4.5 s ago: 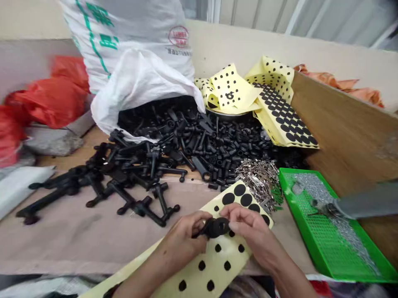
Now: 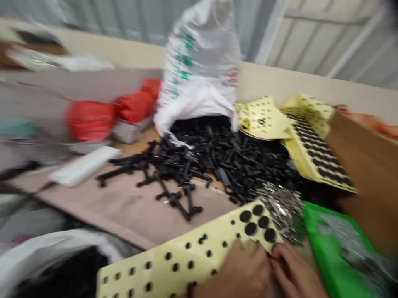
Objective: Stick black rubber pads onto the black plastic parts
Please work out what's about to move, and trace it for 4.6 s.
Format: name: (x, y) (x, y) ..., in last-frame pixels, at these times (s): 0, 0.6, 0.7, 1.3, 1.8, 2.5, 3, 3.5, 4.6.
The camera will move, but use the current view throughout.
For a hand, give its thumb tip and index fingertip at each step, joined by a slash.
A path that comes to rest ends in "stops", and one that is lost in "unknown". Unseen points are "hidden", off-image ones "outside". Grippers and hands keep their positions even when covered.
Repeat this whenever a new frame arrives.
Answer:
black plastic crank handle: (178, 204) (178, 204) (178, 204) (178, 204) (166, 208) (230, 225) (229, 224) (239, 234) (237, 236)
black rubber ring pad: hidden (269, 259) (266, 258) (269, 264) (268, 258) (258, 239) (255, 235) (248, 235) (244, 237)
left hand: (261, 283)/(260, 268) (265, 281)/(266, 269) (265, 286)/(267, 274) (198, 219)/(200, 205) (169, 209)/(165, 201) (223, 231)/(231, 221) (225, 232)/(236, 219) (242, 237)/(249, 230) (244, 235)/(249, 234)

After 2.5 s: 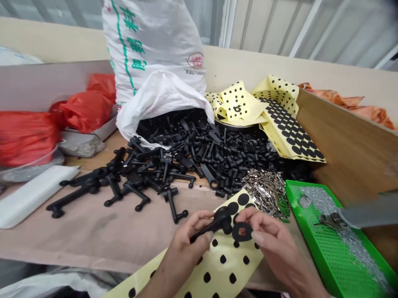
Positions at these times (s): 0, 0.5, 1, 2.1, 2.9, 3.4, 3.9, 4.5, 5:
long yellow pad backing sheet: (208, 267) (208, 267) (208, 267) (208, 267) (208, 267) (208, 267) (216, 254) (208, 250) (206, 252)
black plastic crank handle: (214, 224) (215, 221) (224, 231) (223, 234) (217, 237) hidden hidden hidden hidden
black rubber ring pad: (242, 232) (240, 227) (234, 229) (230, 231) (224, 236) hidden hidden hidden hidden
left hand: (209, 232)/(216, 218) (213, 231)/(222, 214) (227, 233)/(235, 223) (230, 230)/(236, 226) (227, 241)/(225, 228) unknown
right hand: (254, 235)/(257, 240) (250, 230)/(254, 234) (245, 233)/(248, 236) (239, 234)/(243, 238) (232, 228)/(223, 220) (262, 237)/(255, 239) (249, 223)/(242, 222) (248, 223)/(243, 226) (247, 219)/(244, 226)

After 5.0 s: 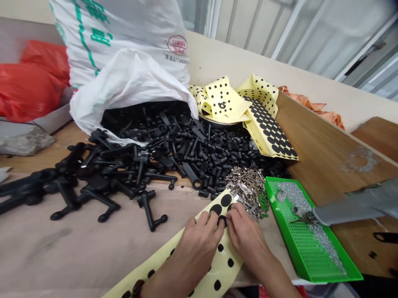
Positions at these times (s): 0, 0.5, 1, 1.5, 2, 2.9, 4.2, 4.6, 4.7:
long yellow pad backing sheet: (187, 263) (192, 264) (192, 264) (192, 264) (192, 264) (192, 264) (192, 264) (178, 282) (172, 284)
black plastic crank handle: (148, 209) (148, 209) (177, 212) (199, 235) (200, 231) (200, 233) hidden hidden hidden
black rubber ring pad: (222, 221) (222, 227) (222, 232) (213, 229) (210, 230) (208, 233) hidden hidden hidden
black rubber ring pad: (216, 210) (216, 210) (216, 210) (216, 210) (216, 210) (216, 210) (216, 210) (214, 218) (214, 219)
left hand: (211, 234)/(220, 224) (171, 218)/(175, 208) (170, 223)/(182, 208) (200, 242)/(207, 222) (203, 233)/(210, 219) (207, 230)/(209, 226) unknown
right hand: (231, 218)/(227, 225) (230, 234)/(228, 242) (232, 231)/(233, 236) (222, 229)/(224, 234) (220, 230)/(223, 236) (216, 231)/(219, 238) (215, 219)/(209, 217) stops

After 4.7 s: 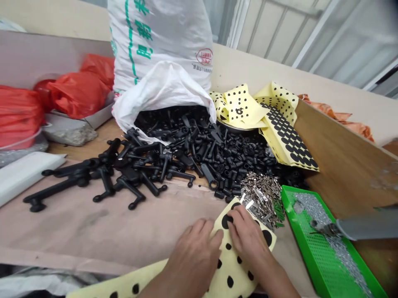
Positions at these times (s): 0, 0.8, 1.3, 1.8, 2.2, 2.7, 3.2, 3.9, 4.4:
long yellow pad backing sheet: (199, 269) (205, 263) (218, 243) stops
black plastic crank handle: (180, 175) (180, 175) (180, 175) (180, 175) (180, 175) (204, 217) (214, 226) (212, 226) (208, 228)
black rubber ring pad: (228, 221) (227, 220) (227, 228) (226, 238) (227, 233) (234, 225) (228, 225) (223, 226) (217, 227)
left hand: (206, 249)/(217, 240) (221, 239)/(226, 229) (170, 197)/(180, 187) (189, 192)/(184, 198) (179, 180)/(177, 168) (211, 224)/(210, 205) (219, 231)/(223, 213) (222, 227)/(222, 220) (215, 226)/(213, 218)
right hand: (231, 221)/(226, 217) (234, 220)/(231, 226) unknown

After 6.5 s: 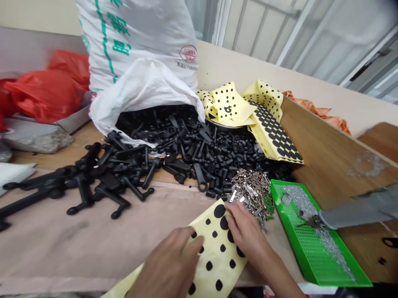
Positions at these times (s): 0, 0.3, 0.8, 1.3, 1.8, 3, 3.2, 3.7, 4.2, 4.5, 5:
long yellow pad backing sheet: (198, 263) (196, 260) (195, 259) (194, 254) (195, 253) (192, 267) stops
black plastic crank handle: (182, 166) (182, 166) (182, 166) (182, 166) (182, 166) (182, 166) (192, 192) (203, 220) (197, 233) (198, 234) (203, 227)
black plastic crank handle: (173, 172) (173, 172) (173, 172) (173, 172) (173, 172) (149, 194) (144, 199) stops
black rubber ring pad: (220, 211) (218, 210) (218, 211) (218, 213) (216, 213) (215, 224) (223, 223) (217, 220) (212, 222) stops
left hand: (190, 251)/(207, 241) (206, 225)/(218, 213) (209, 225)/(217, 215) (208, 227)/(217, 220) (203, 230)/(213, 228) (172, 180)/(187, 178) (187, 196)/(195, 191) (207, 221)/(214, 207) (204, 218)/(214, 219) (206, 217)/(216, 221) (208, 225)/(216, 218)
right hand: (228, 216)/(221, 212) (227, 212)/(218, 211) (227, 212)/(220, 211) (226, 218)/(221, 216) (224, 219)/(218, 224) (224, 221)/(225, 227) (231, 219)/(232, 226) (227, 220)/(229, 225) (221, 221)/(224, 225) stops

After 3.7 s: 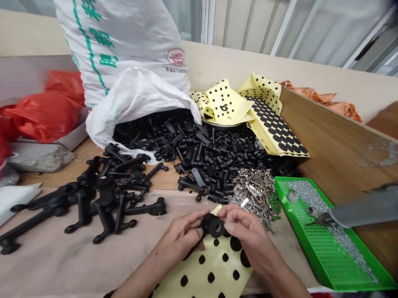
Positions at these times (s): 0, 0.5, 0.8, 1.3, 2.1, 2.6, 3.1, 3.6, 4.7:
long yellow pad backing sheet: (205, 269) (205, 269) (205, 269) (205, 269) (205, 269) (205, 269) (158, 297) (172, 284) (184, 268)
black plastic crank handle: (203, 227) (198, 241) (198, 243) (204, 235) (199, 237) hidden hidden hidden hidden
black plastic crank handle: (147, 209) (147, 209) (147, 209) (147, 209) (147, 209) (147, 209) (147, 209) (147, 209) (161, 211)
black rubber ring pad: (216, 227) (213, 229) (212, 230) (212, 230) (206, 233) hidden hidden hidden hidden
black rubber ring pad: (226, 233) (226, 233) (226, 233) (226, 233) (226, 233) (226, 233) (224, 234) (220, 230) (221, 244)
left hand: (207, 229)/(215, 212) (204, 226)/(216, 225) (206, 225)/(217, 227) (209, 232)/(218, 223) (209, 235)/(211, 223) unknown
right hand: (227, 226)/(230, 232) (222, 227)/(226, 232) (222, 228)/(225, 233) (221, 229)/(224, 233) (212, 228)/(207, 225) (236, 228)/(230, 226) (234, 236)/(229, 227) (234, 228)/(226, 222) (233, 241)/(238, 250)

